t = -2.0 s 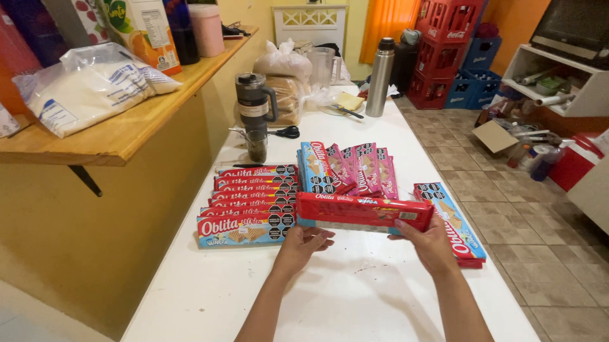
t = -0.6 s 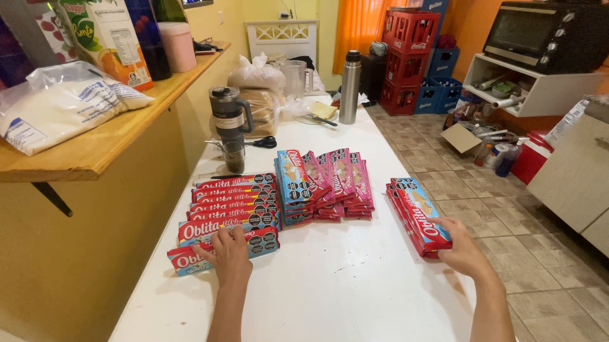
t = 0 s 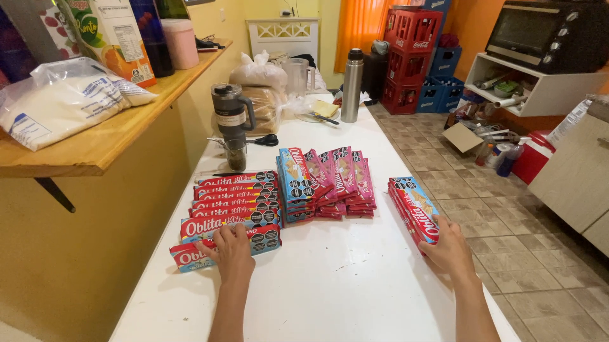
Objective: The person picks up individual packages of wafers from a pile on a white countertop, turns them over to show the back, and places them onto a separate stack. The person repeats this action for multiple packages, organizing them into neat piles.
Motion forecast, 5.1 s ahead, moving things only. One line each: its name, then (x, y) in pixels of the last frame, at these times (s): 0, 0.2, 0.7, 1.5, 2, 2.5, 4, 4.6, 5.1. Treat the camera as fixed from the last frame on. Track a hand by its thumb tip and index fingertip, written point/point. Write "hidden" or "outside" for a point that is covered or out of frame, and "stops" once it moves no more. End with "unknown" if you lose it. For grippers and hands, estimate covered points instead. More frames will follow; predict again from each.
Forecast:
red and blue Oblita wafer package: (226, 248) (226, 253) (303, 258) (320, 223) (324, 217) (323, 216) (324, 214) (326, 227) (296, 231)
left hand: (238, 255)/(239, 233) (234, 245)/(240, 233) (310, 259)/(316, 244) (271, 226)/(268, 225) (269, 221)/(265, 222) (264, 219)/(262, 224) (265, 218)/(262, 222) (312, 240)/(297, 208) (319, 232)/(313, 217)
right hand: (422, 245)/(433, 217) (404, 233)/(429, 206) (328, 265)/(326, 258) (368, 228)/(361, 217) (377, 223)/(368, 214) (376, 224)/(371, 216) (382, 222)/(373, 217) (359, 237)/(356, 223) (339, 243)/(339, 229)

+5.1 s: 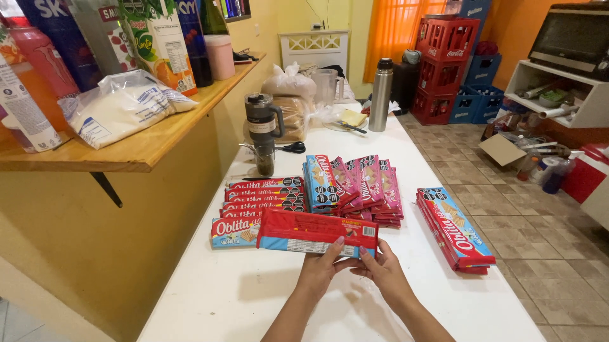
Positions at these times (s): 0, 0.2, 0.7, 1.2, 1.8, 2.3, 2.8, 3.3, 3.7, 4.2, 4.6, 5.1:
red and blue Oblita wafer package: (318, 234) (326, 231) (338, 221) (338, 221) (397, 208) (448, 214) (447, 213) (452, 215) (446, 211) (458, 220) stops
red and blue Oblita wafer package: (244, 232) (244, 232) (244, 232) (244, 232) (244, 232) (244, 232) (244, 232) (253, 231) (254, 231) (265, 235) (299, 237) (342, 226)
left hand: (340, 237)/(335, 222) (336, 235)/(336, 222) (322, 231)/(315, 217) (321, 231)/(316, 217) (315, 236)/(311, 226) (240, 230)/(237, 223) (248, 230)/(242, 225) (241, 231)/(211, 223) (238, 236)/(208, 229) (237, 229)/(228, 226) (256, 226)/(246, 219) (300, 233)/(286, 209)
right hand: (361, 250)/(362, 236) (370, 244)/(367, 233) (395, 234)/(393, 220) (396, 235)/(393, 220) (421, 230)/(433, 219) (481, 245)/(457, 224) (480, 254)/(457, 224) (482, 267)/(460, 230) (466, 241)/(457, 220) (403, 245)/(395, 235) (372, 256)/(357, 240) (390, 235)/(380, 234)

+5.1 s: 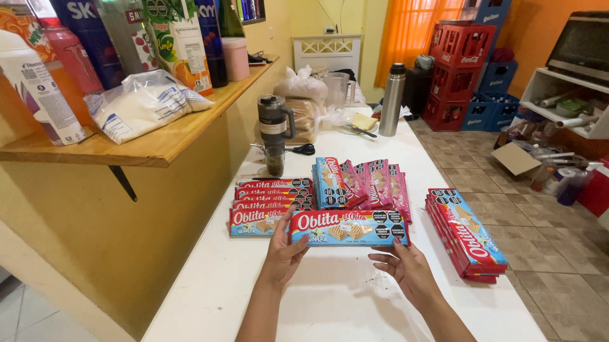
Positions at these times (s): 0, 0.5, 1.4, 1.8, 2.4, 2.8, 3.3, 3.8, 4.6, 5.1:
red and blue Oblita wafer package: (348, 228) (350, 223) (349, 221) (349, 222) (350, 222) (350, 222) (361, 226) (343, 223) stops
left hand: (306, 234)/(293, 209) (306, 233)/(301, 216) (306, 233)/(301, 218) (306, 232)/(301, 217) (306, 232)/(301, 217) (306, 232)/(301, 216) (322, 236)/(312, 220) (344, 247)/(343, 230) (314, 229)/(321, 222) (322, 233)/(324, 224)
right hand: (396, 240)/(387, 238) (397, 239)/(387, 234) (409, 236)/(395, 235) (409, 236)/(395, 233) (409, 237)/(397, 232) (409, 238)/(397, 233) (399, 239)/(398, 226) (346, 281)/(344, 249) (388, 246)/(416, 222) (398, 240)/(410, 217)

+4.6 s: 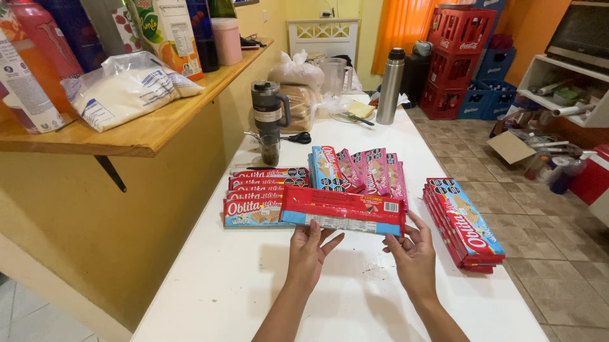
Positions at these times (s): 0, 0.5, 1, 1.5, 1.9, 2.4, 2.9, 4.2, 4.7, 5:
red and blue Oblita wafer package: (343, 211) (344, 211) (344, 212) (344, 211) (344, 212) (344, 212) (358, 223) (467, 205) (465, 207) (464, 211)
left hand: (312, 219)/(318, 213) (320, 224)/(321, 214) (320, 224)/(320, 217) (319, 224)/(319, 215) (319, 224)/(319, 214) (319, 224)/(320, 215) (329, 229)/(331, 219) (335, 237)/(335, 231) stops
right hand: (386, 237)/(415, 212) (397, 230)/(409, 207) (397, 231)/(408, 208) (396, 231)/(408, 208) (397, 232)/(408, 208) (397, 232)/(407, 208) (394, 235)/(401, 212) (495, 238)/(473, 221) (492, 249)/(468, 224) (496, 259)/(466, 232)

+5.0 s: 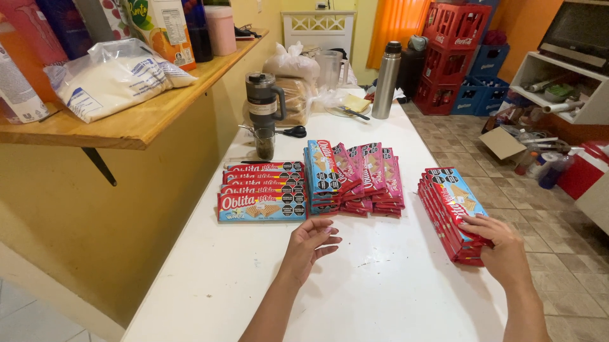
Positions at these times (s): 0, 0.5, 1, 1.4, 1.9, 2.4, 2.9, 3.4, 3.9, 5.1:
red and blue Oblita wafer package: (262, 207) (262, 207) (264, 208) (273, 214) (346, 237) (361, 211) (365, 222) (364, 221) (353, 210) (387, 211)
left hand: (331, 230)/(331, 224) (309, 227)/(308, 223) (267, 221)/(280, 187) (271, 227)/(282, 198) (335, 248)/(350, 216) (316, 213)/(303, 198) (301, 202)/(308, 212) (305, 204)/(305, 213) (290, 200)/(294, 204) (342, 230)/(313, 196)
right hand: (490, 252)/(461, 225) (488, 254)/(462, 225) (442, 230)/(430, 221) (408, 236)/(398, 229) (354, 252)/(358, 226) (401, 219)/(390, 213) (411, 211)/(394, 218) (413, 211)/(395, 220) (419, 211)/(397, 218) (386, 229)/(382, 217)

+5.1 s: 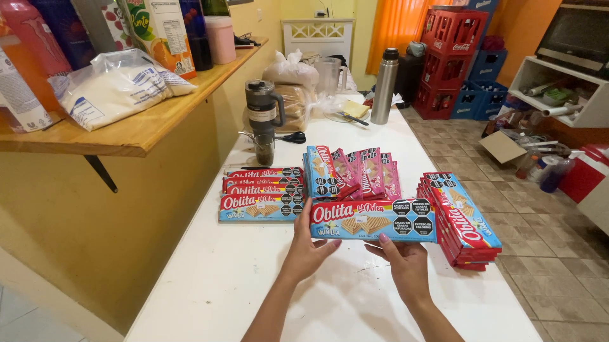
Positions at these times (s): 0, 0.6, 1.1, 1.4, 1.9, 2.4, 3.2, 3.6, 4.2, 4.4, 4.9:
red and blue Oblita wafer package: (373, 220) (320, 228) (337, 217) (335, 215) (336, 215) (351, 230) (457, 199) (458, 199) (460, 206) stops
red and blue Oblita wafer package: (262, 207) (262, 207) (262, 207) (262, 207) (262, 207) (262, 207) (262, 207) (262, 207) (262, 207) (257, 207) (234, 219)
left hand: (337, 237)/(309, 203) (351, 240)/(339, 218) (329, 230)/(320, 211) (325, 227)/(317, 213) (326, 227)/(317, 212) (331, 236)/(330, 219) (302, 223)/(300, 213) (295, 220)/(294, 212) (235, 212)/(209, 208) (243, 213)/(212, 206) (203, 216)/(193, 220)
right hand: (381, 236)/(378, 224) (359, 247)/(380, 215) (390, 230)/(395, 217) (393, 229)/(394, 215) (394, 229)/(395, 216) (387, 240)/(387, 218) (472, 221)/(454, 207) (476, 231)/(448, 212) (420, 263)/(404, 234) (393, 264)/(380, 245) (373, 266)/(362, 253)

